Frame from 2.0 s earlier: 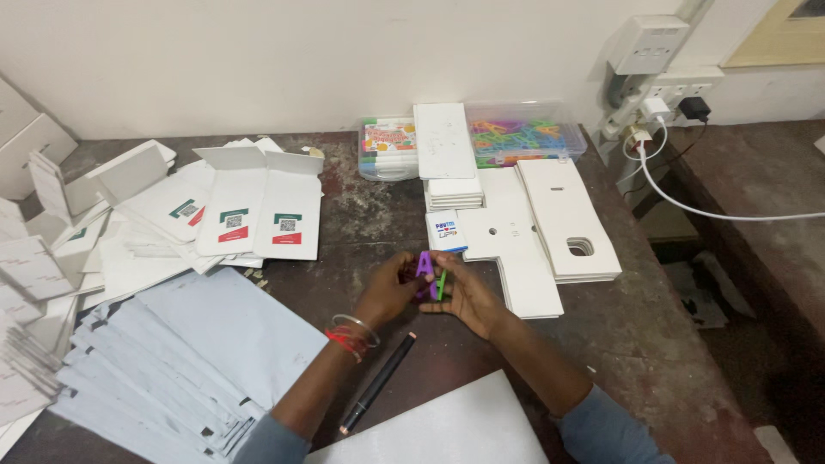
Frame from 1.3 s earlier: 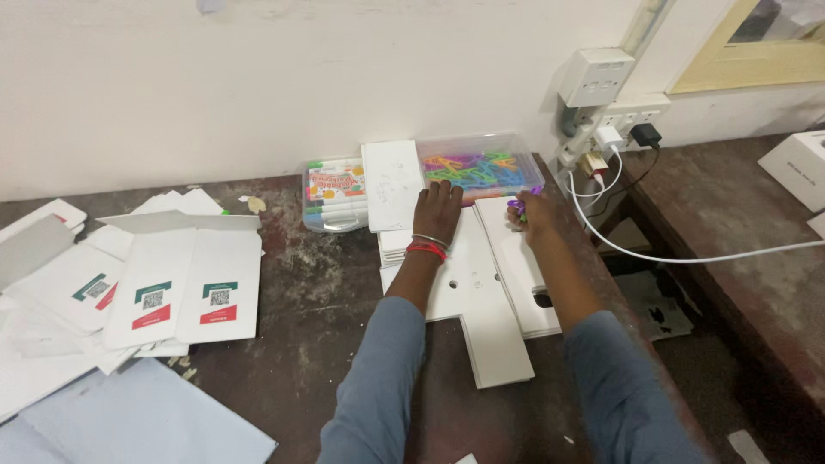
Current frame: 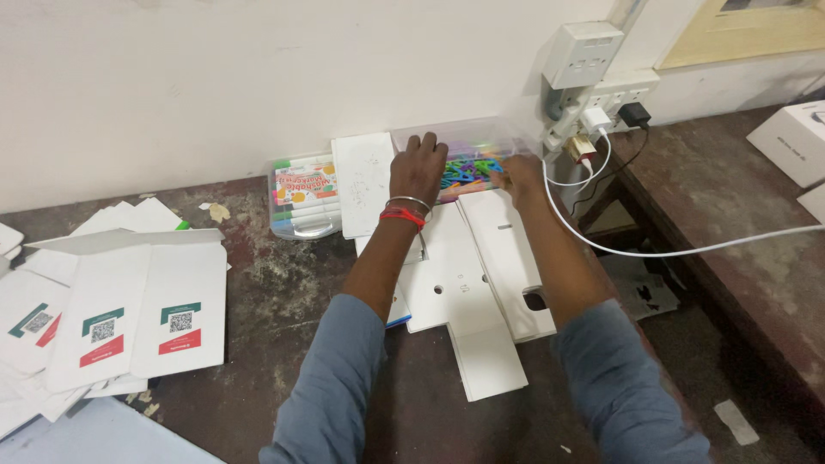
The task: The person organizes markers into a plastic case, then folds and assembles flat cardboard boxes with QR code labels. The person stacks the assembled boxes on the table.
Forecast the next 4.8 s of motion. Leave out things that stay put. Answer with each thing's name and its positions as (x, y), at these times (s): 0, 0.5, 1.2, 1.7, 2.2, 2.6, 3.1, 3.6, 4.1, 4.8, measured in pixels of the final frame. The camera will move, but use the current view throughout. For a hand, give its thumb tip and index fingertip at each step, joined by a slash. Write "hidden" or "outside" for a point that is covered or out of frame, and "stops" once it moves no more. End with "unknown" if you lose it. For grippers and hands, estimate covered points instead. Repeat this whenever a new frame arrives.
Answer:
clear plastic container lid: (467, 139) (459, 153) (458, 155) stops
black marker: outside outside outside outside (348, 435) (323, 362) (326, 351) (343, 312) (343, 286) (257, 361)
white marker with green cap: hidden hidden hidden hidden hidden hidden hidden outside outside (70, 242)
folded white QR code card: (182, 309) (182, 309) (182, 309) (182, 309) (182, 309) (186, 298) (36, 264) (244, 373) outside outside
folded white QR code card: (102, 313) (102, 313) (102, 313) (102, 313) (102, 313) (98, 312) outside (111, 431) outside outside
pile of white paper envelopes: (52, 367) (52, 367) (52, 367) (52, 367) (52, 367) (52, 367) (47, 279) (122, 372) (208, 354) (208, 354)
left hand: (435, 162)/(438, 159) (423, 196)/(432, 189) (431, 200)/(440, 180) (392, 341)/(384, 309) outside/(311, 452) (190, 327)/(201, 295) outside (200, 431)/(203, 397) (201, 460)/(212, 398) (136, 270)/(102, 260)
right hand: (502, 158)/(503, 149) (516, 190)/(503, 176) (513, 189)/(508, 173) (393, 294)/(391, 296) outside/(334, 456) (346, 398)/(344, 375) (346, 391)/(348, 371) (335, 377)/(342, 340) (341, 345)/(347, 309) (253, 406)/(249, 379)

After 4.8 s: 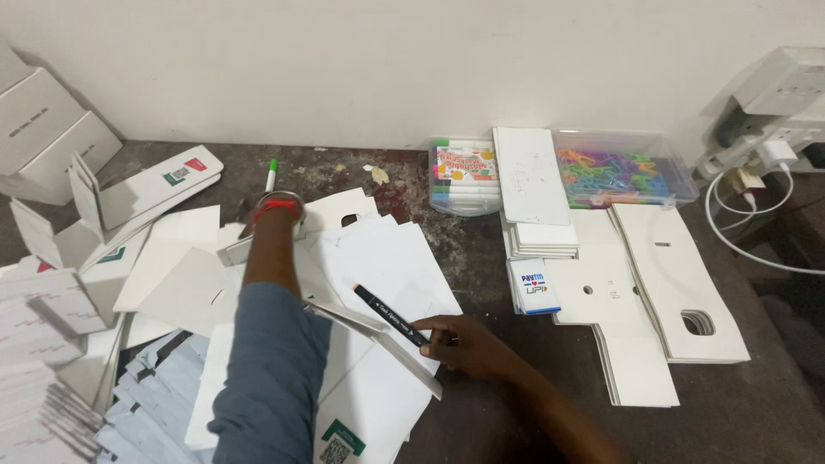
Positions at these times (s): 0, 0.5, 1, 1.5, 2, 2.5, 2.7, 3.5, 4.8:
black marker: (392, 317) (421, 282) (430, 278) (444, 269) (448, 269) (494, 202) (498, 192) (488, 163) (496, 161)
white marker with green cap: (271, 178) (288, 182) (311, 169) (394, 176) (380, 197) (476, 189) (476, 196) hidden (489, 153)
left hand: (297, 214)/(270, 200) (294, 214)/(283, 206) (320, 195)/(318, 189) (388, 200)/(384, 171) (392, 205)/(396, 195) (450, 190)/(458, 180) (456, 190)/(462, 185) (494, 175)/(484, 164) (488, 187)/(486, 164)
right hand: (422, 352)/(411, 328) (438, 319)/(436, 299) (445, 311)/(445, 291) (450, 304)/(451, 284) (451, 303)/(458, 284) (486, 238)/(495, 225) (487, 218)/(498, 205) (516, 210)/(519, 188) (504, 209)/(519, 180)

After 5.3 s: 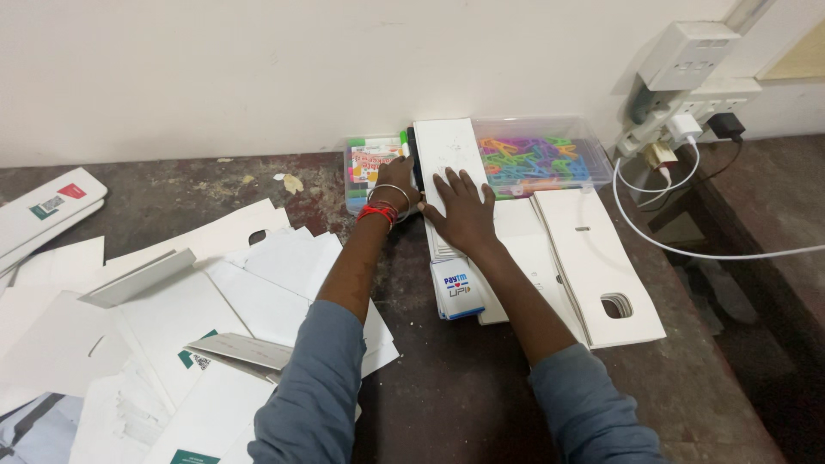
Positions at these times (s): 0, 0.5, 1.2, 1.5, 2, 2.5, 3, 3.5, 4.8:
white marker with green cap: (405, 148) (409, 165) stops
folded white QR code card: hidden hidden outside outside outside (387, 449) (430, 410) (465, 405) (455, 355)
folded white QR code card: (213, 419) (216, 419) (221, 420) outside (325, 384) (348, 382) (382, 425) (402, 406) outside
pile of white paper envelopes: (264, 309) (264, 309) (264, 309) (264, 309) (264, 309) (264, 309) (264, 309) (264, 309) (286, 351)
left hand: (422, 198)/(411, 159) (368, 239)/(367, 210) (236, 369)/(225, 344) (234, 402)/(219, 395) (296, 378)/(281, 367) (334, 394)/(306, 375) (331, 406)/(326, 384) (388, 415)/(362, 401) (363, 312)/(355, 274)
right hand: (421, 208)/(437, 176) (370, 243)/(381, 207) (360, 411)/(337, 373) (367, 390)/(363, 365) (402, 371)/(387, 353) (346, 364)/(365, 296) (449, 370)/(457, 352) (461, 377)/(462, 350) (477, 325)/(484, 290)

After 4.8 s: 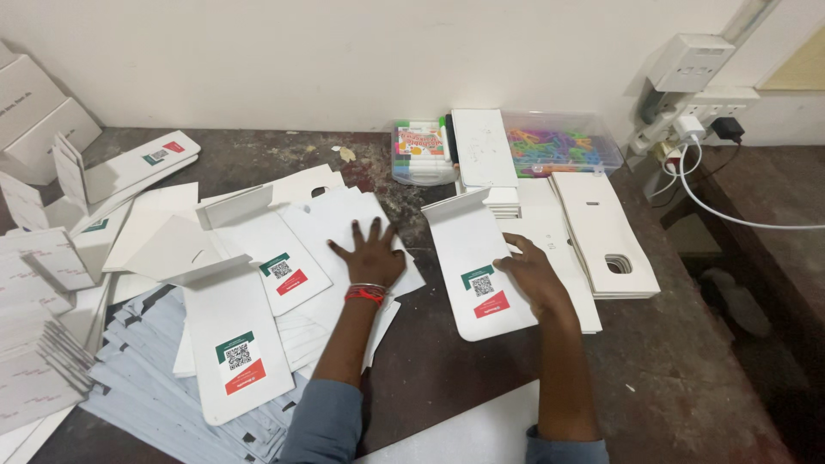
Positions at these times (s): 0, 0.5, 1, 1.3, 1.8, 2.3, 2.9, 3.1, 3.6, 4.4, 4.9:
folded white QR code card: (477, 273) (420, 252) (425, 244) (432, 239) (395, 236) (351, 198) (370, 212) (407, 247) (433, 246) stops
pile of white paper envelopes: (335, 277) (287, 284) (276, 284) (276, 284) (276, 284) (278, 288) stops
left hand: (397, 256)/(391, 226) (289, 261)/(285, 234) (409, 259)/(407, 251) (416, 258)/(416, 250) (377, 247)/(382, 248) (345, 253)/(338, 230) (330, 254)/(323, 234) (372, 251)/(373, 244) (415, 267)/(409, 247) (453, 270)/(451, 247) (468, 268)/(466, 250)
right hand: (494, 261)/(501, 239) (443, 251)/(443, 242) (451, 264)/(464, 243) (424, 293)/(424, 256) (407, 290)/(391, 256) (380, 242)/(362, 216) (397, 264)/(385, 232) (430, 298)/(418, 267) (446, 302)/(438, 267) (486, 270)/(486, 240) (481, 265)/(484, 243)

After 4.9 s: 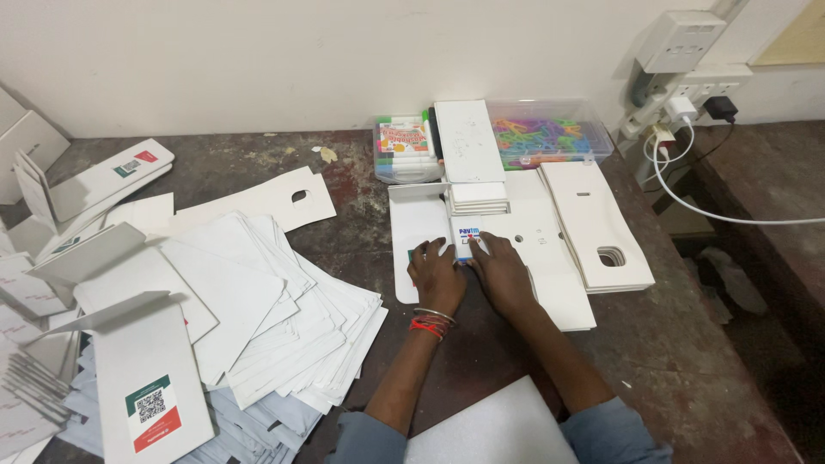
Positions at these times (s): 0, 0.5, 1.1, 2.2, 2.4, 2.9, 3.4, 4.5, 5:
folded white QR code card: (420, 245) (420, 246) (415, 238) (395, 255) (395, 255) (395, 255) (395, 255) (395, 255) hidden
folded white QR code card: (148, 389) (148, 389) (148, 389) (131, 374) (145, 358) (166, 351) (143, 390) (329, 330) (406, 266)
left hand: (456, 267)/(453, 249) (453, 265)/(452, 246) (434, 289)/(445, 264) (119, 293)/(89, 228) (116, 277)/(93, 237) (119, 282)/(115, 256) (126, 290)/(123, 288) (289, 283)/(238, 246) (397, 277)/(398, 268)
right hand: (470, 264)/(472, 241) (470, 265)/(468, 237) (454, 272)/(455, 242) (204, 454)/(176, 401) outside/(143, 424) (222, 431)/(196, 398) (241, 411)/(229, 375) (366, 225)/(366, 219) (418, 270)/(440, 229)

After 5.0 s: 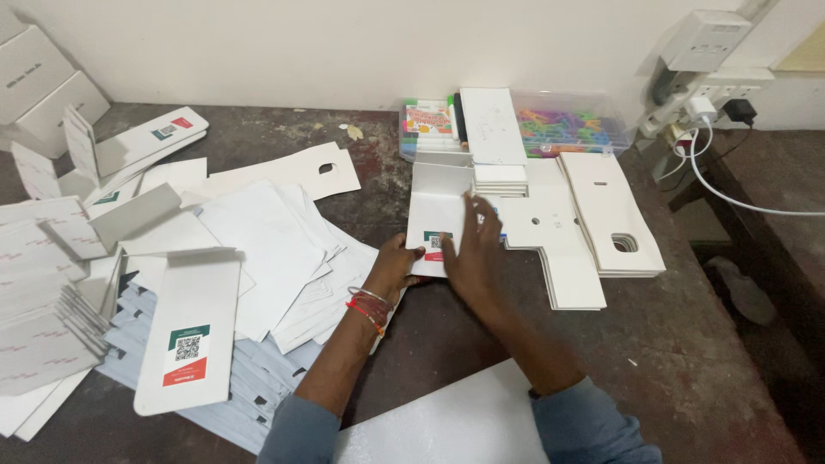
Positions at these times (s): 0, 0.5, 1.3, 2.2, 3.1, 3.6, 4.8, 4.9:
folded white QR code card: (438, 229) (446, 211) (433, 208) (433, 208) (433, 208) hidden hidden hidden
folded white QR code card: (190, 333) (190, 333) (185, 291) (308, 219) (440, 241) (440, 215) (431, 214) (431, 214)
folded white QR code card: (168, 236) (168, 236) hidden (334, 202) (436, 230) hidden hidden hidden
pile of white paper envelopes: (284, 264) (284, 264) (284, 264) (284, 264) (284, 264) (284, 264) (261, 258) (262, 262)
left hand: (424, 246)/(424, 239) (424, 231)/(417, 228) (150, 220)/(157, 191) (250, 191)/(228, 175) (418, 237)/(413, 210) (432, 270)/(444, 245) (66, 250)/(14, 234) outside
right hand: (445, 238)/(470, 200) (449, 261)/(434, 233) (290, 310)/(278, 272) (365, 239)/(365, 196) (475, 265)/(476, 265) (467, 267)/(470, 251) (232, 301)/(220, 273) (200, 310)/(191, 279)

